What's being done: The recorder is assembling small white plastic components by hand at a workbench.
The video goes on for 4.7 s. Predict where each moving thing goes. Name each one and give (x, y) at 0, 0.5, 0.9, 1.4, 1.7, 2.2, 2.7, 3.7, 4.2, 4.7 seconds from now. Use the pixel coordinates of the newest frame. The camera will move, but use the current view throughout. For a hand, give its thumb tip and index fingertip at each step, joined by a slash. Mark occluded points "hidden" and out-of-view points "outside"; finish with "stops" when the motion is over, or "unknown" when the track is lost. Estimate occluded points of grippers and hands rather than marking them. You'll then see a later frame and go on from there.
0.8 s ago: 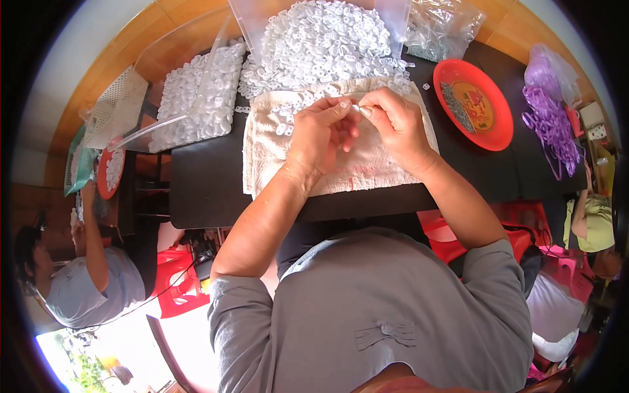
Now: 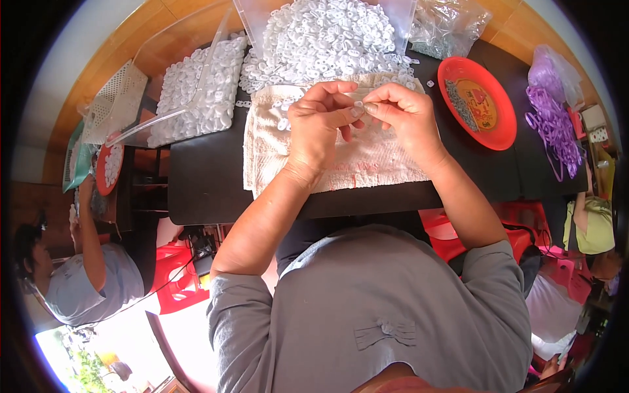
small white plastic piece: (358, 104) (355, 108) (355, 113) (317, 90) (308, 85) (315, 87) (329, 91) (348, 101) (335, 93) (322, 88)
left hand: (358, 107)/(354, 92) (357, 108)/(357, 108) (356, 113)/(354, 111) (317, 88)/(319, 90) (307, 84)/(306, 86) (313, 87)/(313, 87) (326, 90)/(325, 89) (348, 102)/(345, 98) (337, 95)/(334, 94) (319, 88)/(318, 88)
right hand: (370, 106)/(368, 105) (369, 106)/(369, 105) (364, 112)/(364, 112) (346, 77)/(343, 75) (339, 82)/(336, 78) (359, 104)/(353, 104) (358, 102)/(354, 98) (367, 103)/(360, 98) (359, 87)/(351, 80) (359, 91)/(355, 88)

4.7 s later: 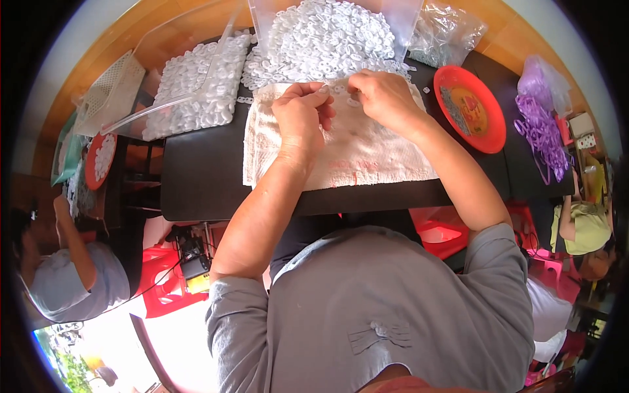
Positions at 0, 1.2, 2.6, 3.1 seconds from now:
small white plastic piece: (325, 88) (332, 93) (367, 117) (366, 121)
small white plastic piece: (353, 102) hidden (365, 102) (365, 107)
left hand: (322, 88)/(321, 88) (329, 95)/(328, 91) (370, 111)/(365, 95) (367, 117)/(369, 100)
right hand: (360, 94)/(356, 91) (355, 121)/(359, 116) (373, 97)/(369, 106) (373, 104)/(375, 115)

